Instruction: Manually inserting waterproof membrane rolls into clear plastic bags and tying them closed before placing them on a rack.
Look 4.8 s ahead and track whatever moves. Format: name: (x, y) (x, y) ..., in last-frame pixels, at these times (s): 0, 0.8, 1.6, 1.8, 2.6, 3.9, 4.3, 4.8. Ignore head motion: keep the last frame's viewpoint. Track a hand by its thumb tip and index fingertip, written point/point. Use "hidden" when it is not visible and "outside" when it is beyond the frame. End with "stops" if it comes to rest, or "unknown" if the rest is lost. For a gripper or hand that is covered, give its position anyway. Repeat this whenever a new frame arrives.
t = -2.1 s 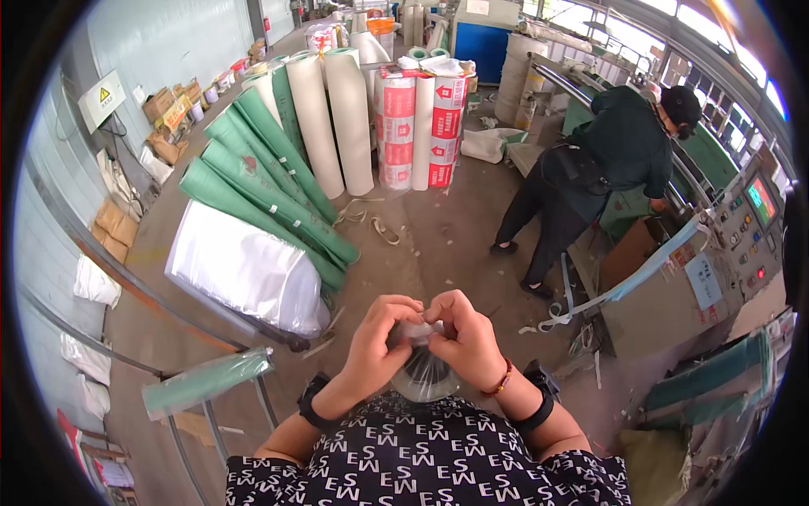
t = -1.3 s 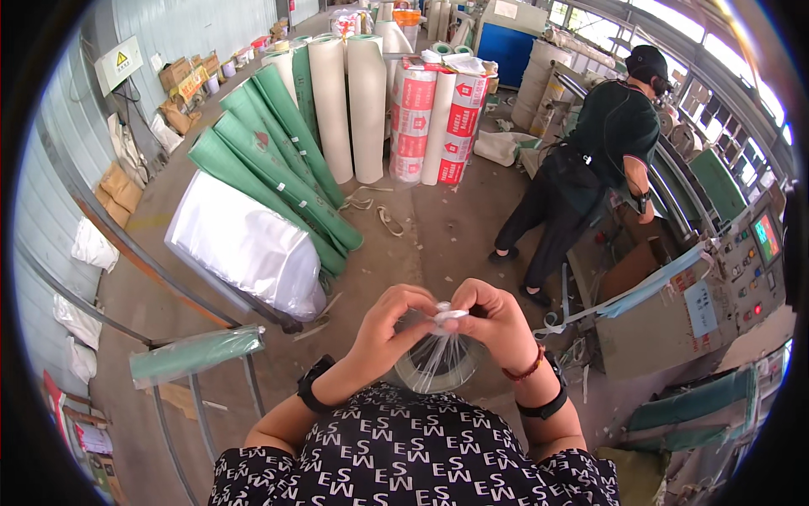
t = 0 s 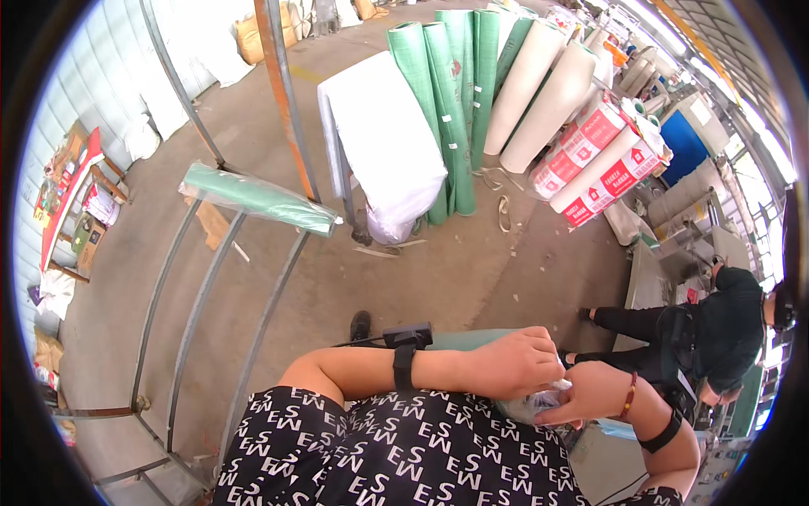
green membrane roll in clear bag: (487, 361) (492, 368) (505, 366) (481, 344) (432, 259) (245, 217) stops
left hand: (545, 389)/(555, 380) (545, 396)/(555, 393) (534, 337)/(539, 315) (406, 308)/(426, 315) (325, 245)/(353, 229) (296, 277)/(298, 273) (286, 253)/(285, 259) (375, 138)/(379, 141)
right hand: (537, 423)/(571, 419) (542, 441)/(561, 437) (532, 354)/(548, 325) (541, 318)/(541, 311) (719, 318)/(713, 293) (423, 235)/(426, 237) (426, 212)/(428, 219) (403, 148)/(406, 148)

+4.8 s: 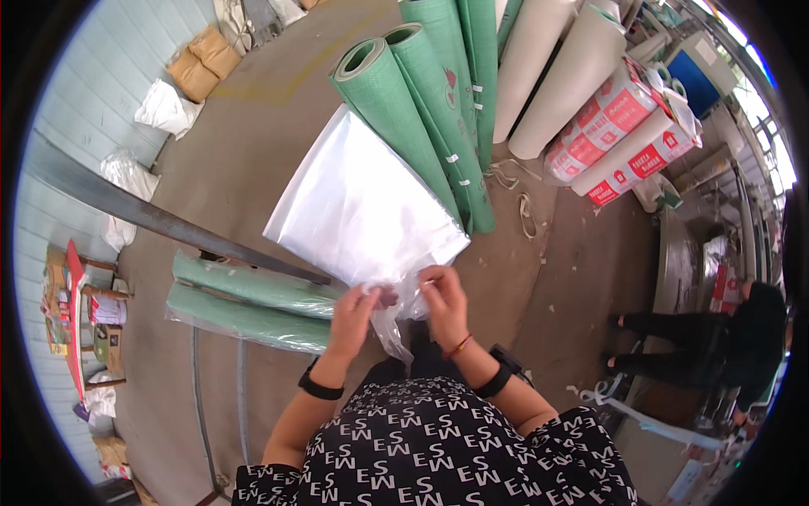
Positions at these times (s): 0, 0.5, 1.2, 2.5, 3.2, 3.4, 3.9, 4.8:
green membrane roll: (442, 126) (442, 126) (442, 126) (442, 126) (446, 134) (511, 130) (597, 263) (582, 473)
clear plastic bag: (386, 259) (351, 299) (410, 292) (457, 242) (494, 303) (499, 370) (542, 402) (607, 391)
left hand: (378, 293)/(384, 286) (264, 338)/(290, 330) (483, 364)/(485, 361) (507, 224)/(509, 231) (431, 50)/(414, 37) (544, 107)/(537, 87) (608, 300)/(626, 291) (584, 481)/(613, 475)
right hand: (420, 287)/(423, 279) (407, 306)/(394, 296) (500, 369)/(492, 369) (568, 260)/(550, 253) (612, 404)/(609, 403) outside (603, 485)/(600, 483) (639, 420)/(641, 412)

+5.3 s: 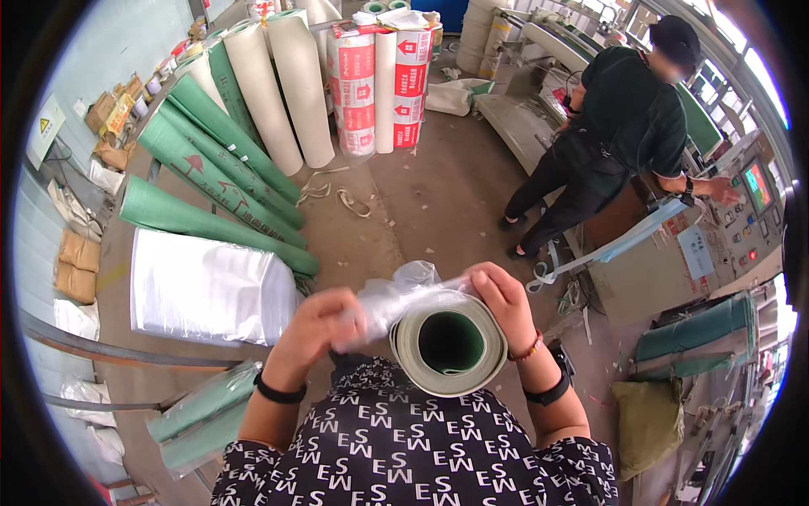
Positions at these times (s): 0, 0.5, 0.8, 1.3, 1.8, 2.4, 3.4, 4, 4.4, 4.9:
green membrane roll: (447, 342) (447, 342) (326, 269) (349, 210) (447, 317) outside outside outside outside outside
clear plastic bag: (402, 297) (412, 273) (306, 273) (329, 203) (415, 280) (467, 454) (440, 416) (397, 428) (444, 379) (434, 427)
left hand: (354, 312)/(360, 314) (376, 336)/(379, 317) (348, 320)/(347, 312) (383, 312)/(383, 317) (410, 302)/(409, 303) (113, 299)/(116, 305) (449, 419)/(482, 362) (390, 427)/(414, 417) (366, 444)/(408, 455) (400, 409)/(417, 411)
right hand: (478, 279)/(461, 277) (449, 345)/(447, 340) (412, 319)/(409, 318) (409, 307)/(408, 311) (467, 326)/(464, 322) (738, 218)/(683, 228) (438, 388)/(434, 342) (368, 457)/(333, 437) (359, 395)/(344, 381) (443, 471)/(439, 464)

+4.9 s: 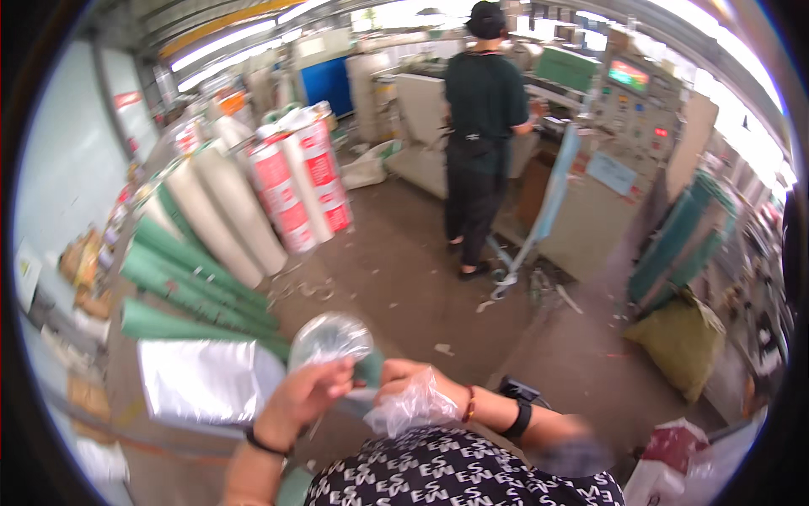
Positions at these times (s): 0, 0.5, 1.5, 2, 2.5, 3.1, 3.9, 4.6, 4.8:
green membrane roll: (336, 354) (360, 335) (393, 394) (387, 409) (407, 403) (409, 406) (431, 403) (431, 382) (422, 374)
clear plastic bag: (360, 373) (351, 347) (389, 383) (384, 386) (402, 387) (404, 391) (428, 392) (427, 375) (419, 370)
left hand: (329, 364)/(347, 368) (320, 338)/(319, 334) (376, 368)/(370, 349) (378, 382)/(387, 350) (392, 376)/(396, 346) (392, 380)/(386, 353) (414, 376)/(408, 369) (408, 355)/(407, 349) (398, 350)/(398, 340)
right hand: (389, 414)/(380, 406) (368, 391)/(347, 371) (379, 371)/(384, 351) (390, 387)/(385, 371) (398, 373)/(403, 354) (412, 376)/(403, 350) (440, 378)/(414, 356) (433, 359)/(423, 355) (421, 349)/(413, 346)

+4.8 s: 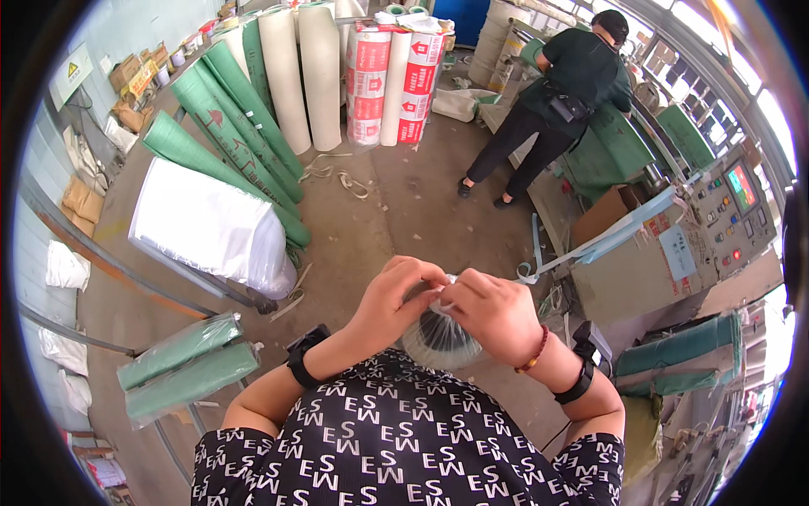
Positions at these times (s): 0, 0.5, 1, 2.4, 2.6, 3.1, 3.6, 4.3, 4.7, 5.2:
green membrane roll: (442, 335) (370, 317) (347, 280) (349, 271) (332, 290) (308, 246) (229, 352) (173, 385) stops
clear plastic bag: (442, 329) (378, 305) (347, 280) (356, 264) (337, 280) (309, 221) (229, 352) (173, 385) stops
left hand: (433, 296)/(440, 285) (360, 258)/(361, 247) (309, 264)/(308, 219) (294, 278)/(295, 257) (298, 340)/(307, 326) (312, 379)/(309, 341) (213, 414)/(204, 387) (274, 421)/(283, 423) (201, 448)/(207, 446) (238, 451)/(244, 450)
right hand: (456, 308)/(452, 301) (373, 235)/(377, 231) (335, 252)/(298, 220) (358, 239)/(357, 255) (321, 233)/(310, 265) (311, 44)/(316, 102) (335, 211)/(323, 211) (148, 272)/(149, 252) (81, 246)/(85, 220) (81, 244)/(85, 226)

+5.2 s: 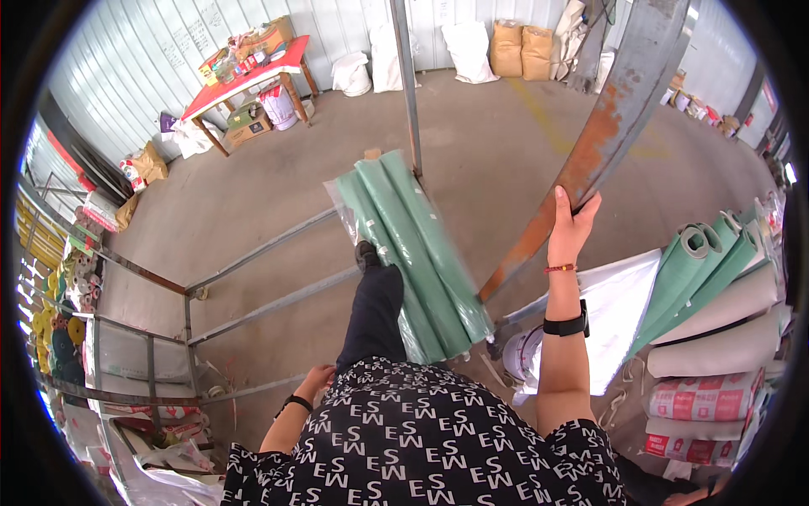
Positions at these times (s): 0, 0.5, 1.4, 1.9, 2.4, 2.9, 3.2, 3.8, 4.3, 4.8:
clear plastic bag: hidden hidden (594, 321) (594, 321) (607, 318) (659, 358) (608, 372) (559, 383) (564, 438) (638, 463)
left hand: (334, 368)/(337, 370) (324, 364)/(329, 365) (337, 445)/(338, 445) (326, 435)/(328, 437) (437, 421)/(437, 422) (570, 395)/(571, 390) (571, 354)/(559, 369) (544, 369)/(548, 390) (570, 382)/(566, 374) (589, 469)/(594, 462)
right hand: (562, 188)/(584, 181) (559, 198)/(581, 188) (552, 268)/(569, 252) (534, 394)/(536, 396) (547, 397)/(542, 401) (558, 400)/(566, 399) (582, 411)/(600, 407) (574, 379)/(586, 359) (577, 465)/(570, 461) (585, 474)/(577, 473)

